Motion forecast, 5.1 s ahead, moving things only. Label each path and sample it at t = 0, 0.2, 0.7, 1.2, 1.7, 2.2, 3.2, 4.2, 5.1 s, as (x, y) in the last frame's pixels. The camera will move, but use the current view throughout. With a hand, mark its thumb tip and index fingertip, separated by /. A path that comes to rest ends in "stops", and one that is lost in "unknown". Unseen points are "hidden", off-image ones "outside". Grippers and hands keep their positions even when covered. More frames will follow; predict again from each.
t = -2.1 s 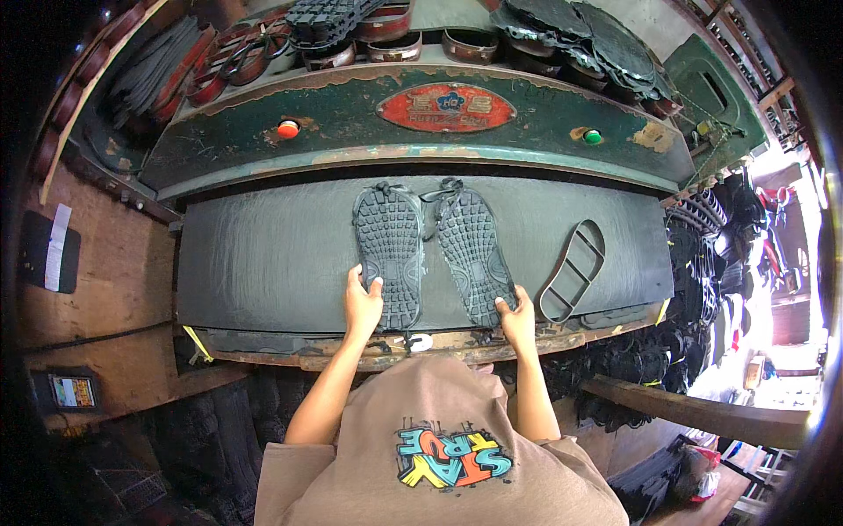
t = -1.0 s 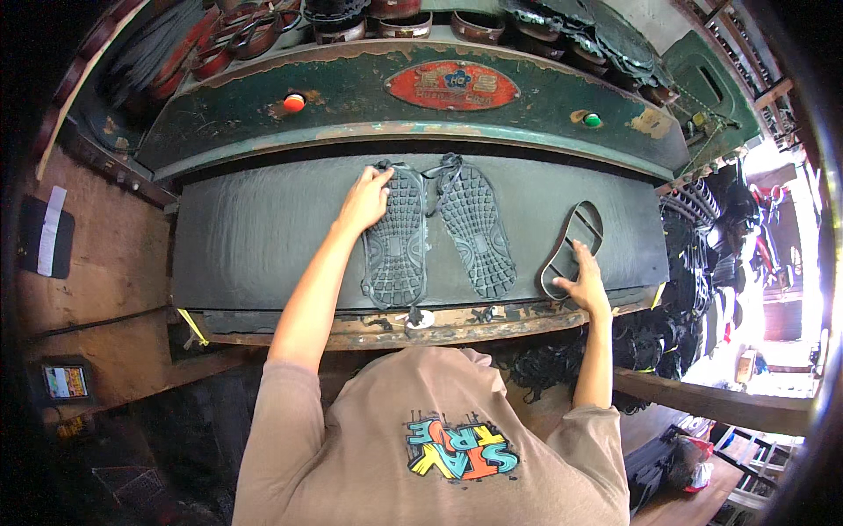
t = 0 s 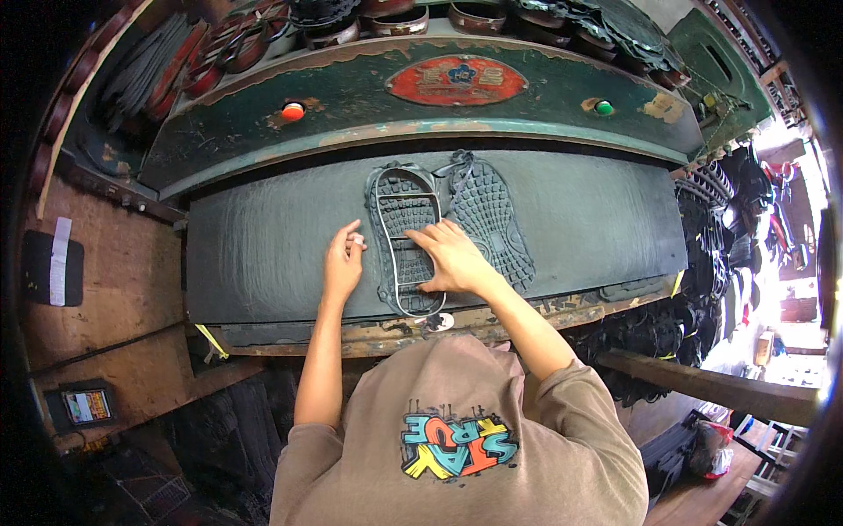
sole-shaped metal cutting die: (410, 241) (407, 235) (407, 234) (409, 237) (405, 236) (407, 239) (408, 238) (409, 240) (404, 157)
left hand: (359, 237)/(359, 222) (360, 238)/(362, 224) (393, 301)/(387, 250) (389, 300)/(388, 257) (386, 300)/(386, 253) (388, 301)/(387, 253) (390, 297)/(389, 250) (388, 299)/(388, 254) (317, 223)/(312, 196)
right hand: (425, 286)/(410, 232) (420, 278)/(405, 225) (444, 302)/(439, 240) (438, 297)/(435, 241) (435, 296)/(432, 239) (438, 297)/(433, 240) (441, 294)/(436, 241) (439, 295)/(432, 244) (548, 177)/(555, 152)

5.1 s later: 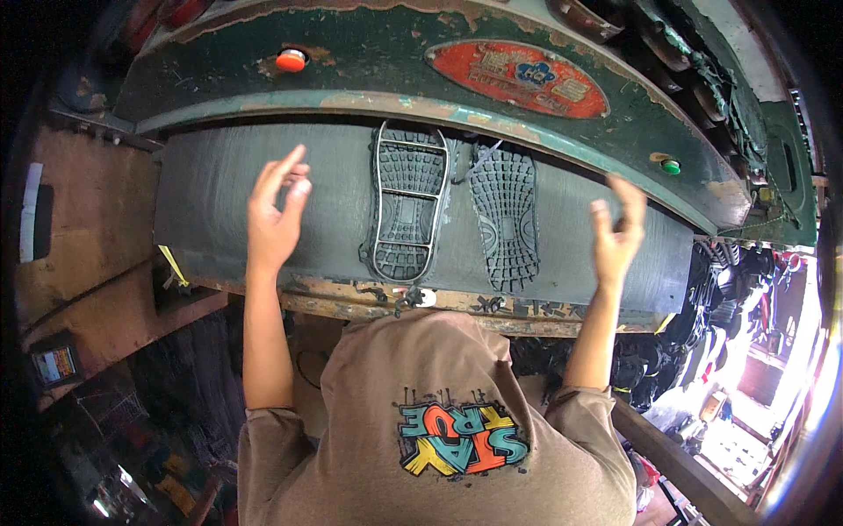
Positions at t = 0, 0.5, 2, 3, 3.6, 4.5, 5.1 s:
sole-shaped metal cutting die: (408, 199) (408, 199) (408, 199) (408, 199) (408, 199) (408, 199) (433, 155)
sliding press table with grey mat: (424, 214) (424, 214) (424, 214) (450, 141) (449, 125) (450, 122) (440, 172)
left hand: (304, 184)/(302, 149) (257, 4)/outside outside (347, 163)/(345, 147) (351, 155)/(348, 150) (349, 167)/(346, 163) (358, 239)/(356, 240)
right hand: (591, 202)/(610, 178) (692, 128)/(723, 137) (698, 124)/(726, 132) (482, 199)/(507, 170) (483, 195)/(503, 169) (480, 206)/(500, 183) (403, 252)/(410, 184)

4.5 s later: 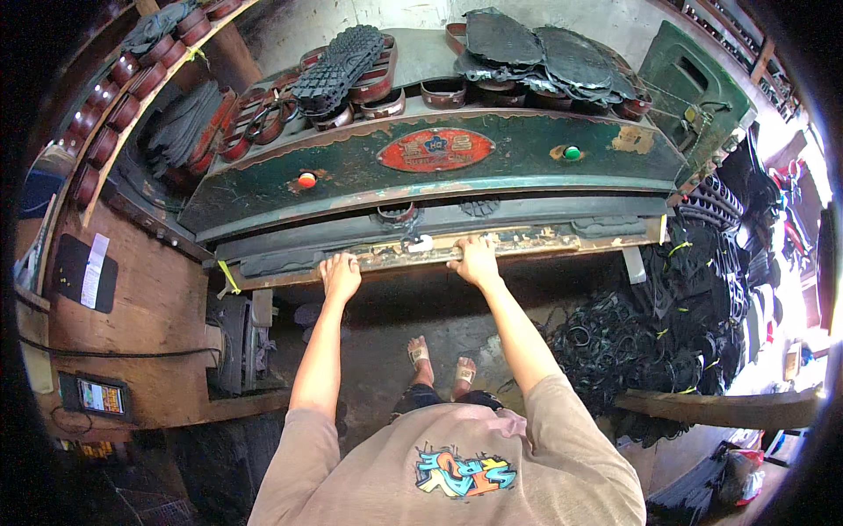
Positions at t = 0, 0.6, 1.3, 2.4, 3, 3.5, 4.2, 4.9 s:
black treaded rubber sole: (396, 210) (396, 210) (406, 272) (325, 296) stops
black treaded rubber sole: (479, 208) (479, 208) (479, 208) (465, 262) (557, 279) (410, 276) (424, 294) (406, 280)
sole-shaped metal cutting die: (396, 213) (395, 237) (527, 261) (558, 274) stops
black rubber offcut loop: hidden hidden hidden (405, 283) (427, 289) (489, 282) (436, 266) (477, 266)
sliding press table with grey mat: (435, 229) (438, 267) (439, 284) stops
left hand: (355, 260)/(353, 259) (367, 304)/(367, 308) (410, 313)/(387, 287) (311, 324)/(299, 313) (301, 314)/(292, 302) (303, 315)/(295, 303) (407, 286)/(396, 270) (381, 276)/(373, 266)
right hand: (449, 266)/(459, 246) (395, 301)/(388, 254) (523, 329)/(529, 296) (490, 306)/(517, 296) (601, 297)/(628, 276) (399, 327)/(388, 312) (440, 305)/(450, 293) (513, 267)/(516, 264)

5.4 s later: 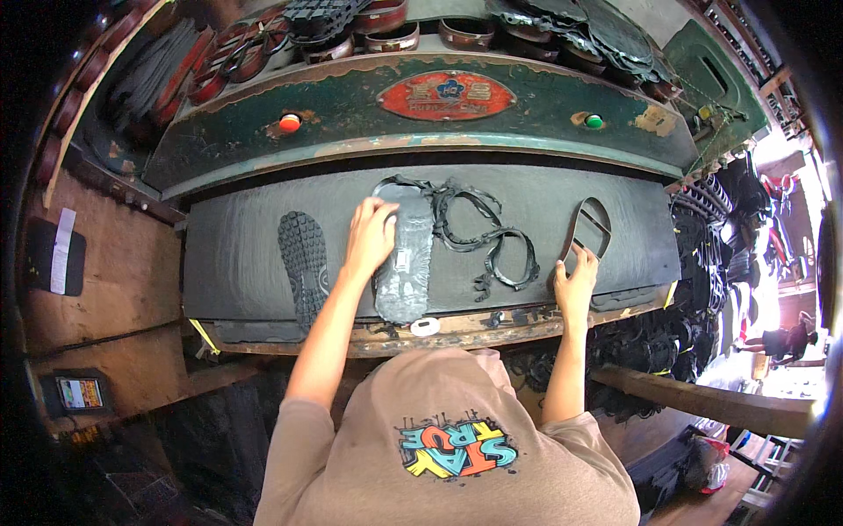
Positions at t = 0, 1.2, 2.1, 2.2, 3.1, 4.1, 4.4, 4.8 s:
sole-shaped metal cutting die: (585, 241) (539, 260) (400, 242) (400, 243) (397, 244) (399, 238) stops
left hand: (392, 221)/(395, 204) (352, 265)/(344, 248) (376, 293)/(373, 258) (379, 306)/(379, 266) (379, 312)/(378, 264) (383, 305)/(380, 267) (380, 301)/(379, 264) (378, 298)/(381, 260)
right hand: (561, 264)/(576, 246) (526, 301)/(545, 251) (423, 291)/(428, 230) (434, 304)/(434, 247) (421, 315)/(425, 256) (423, 307)/(427, 261) (426, 299)/(426, 258) (440, 212)/(427, 186)

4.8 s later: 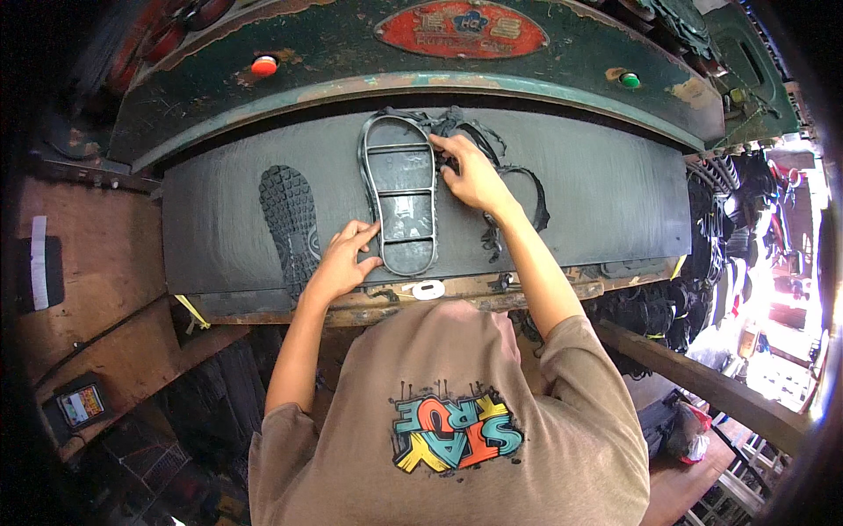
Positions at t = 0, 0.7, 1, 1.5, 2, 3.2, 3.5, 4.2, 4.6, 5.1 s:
sole-shaped metal cutting die: (402, 195) (401, 198) (399, 190) (399, 195) (402, 188) (399, 172) (408, 146) (402, 124) stops
left hand: (377, 264)/(379, 220) (382, 269)/(374, 207) (383, 267)/(371, 205) (385, 273)/(374, 211) (389, 268)/(378, 205) (386, 247)/(374, 185) (394, 213)/(381, 155) (338, 139)/(338, 112) (234, 30)/(208, 14) (249, 11)/(220, 0)
right hand: (448, 167)/(434, 136) (432, 268)/(433, 201) (424, 266)/(434, 203) (425, 272)/(431, 218) (430, 266)/(434, 211) (432, 243)/(436, 190) (435, 208)/(438, 160) (532, 129)/(542, 101) (641, 49)/(673, 47) (643, 45)/(675, 45)

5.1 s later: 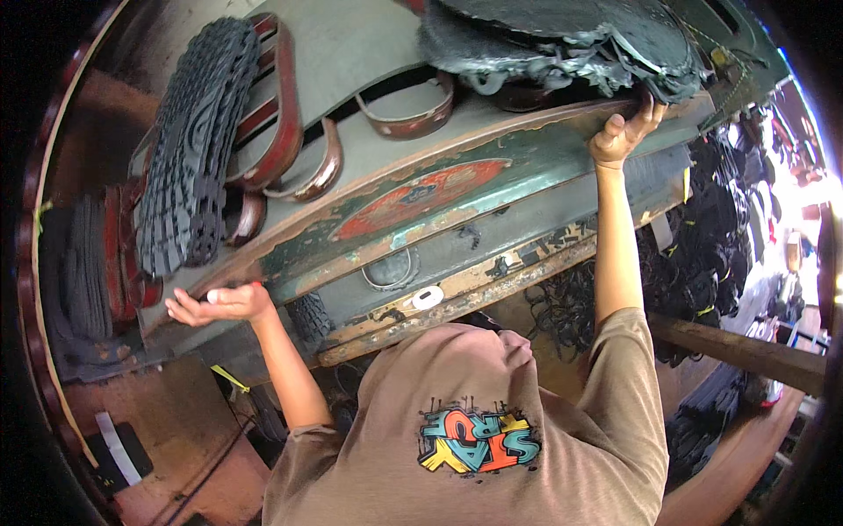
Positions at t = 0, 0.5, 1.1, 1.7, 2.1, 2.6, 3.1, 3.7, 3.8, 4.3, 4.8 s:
black treaded rubber sole: (390, 267) (390, 267) (390, 267) (390, 267) (390, 267) (390, 267) (390, 267) (390, 267) (413, 311) (467, 364) (651, 325)
sole-shaped metal cutting die: (390, 270) (390, 270) (390, 270) (390, 270) (390, 270) (390, 270) (390, 270) (390, 270) (413, 317) (474, 362) (661, 320)
black rubber offcut loop: hidden hidden hidden hidden hidden hidden hidden hidden hidden (441, 383) (446, 328)
sliding press table with grey mat: (428, 266) (428, 266) (428, 266) (428, 266) (429, 238) (421, 228) (415, 216) (441, 259) (465, 272) stops
left hand: (208, 294)/(174, 286) (211, 291)/(176, 284) (209, 296)/(180, 289) (222, 333)/(192, 321) (365, 371)/(360, 357) (371, 357)/(366, 346) (372, 351)/(368, 342) (415, 403)/(411, 396) (407, 391)/(403, 379) (455, 405)/(449, 407) (474, 280)/(466, 267)
right hand: (612, 117)/(648, 86) (615, 115)/(652, 83) (612, 122)/(655, 94) (628, 129)/(652, 107) (467, 337)/(471, 312) (466, 325)/(470, 298) (463, 325)/(468, 297) (450, 403)/(438, 371) (441, 401)/(424, 373) (526, 436)/(505, 389) (711, 381)/(699, 350)

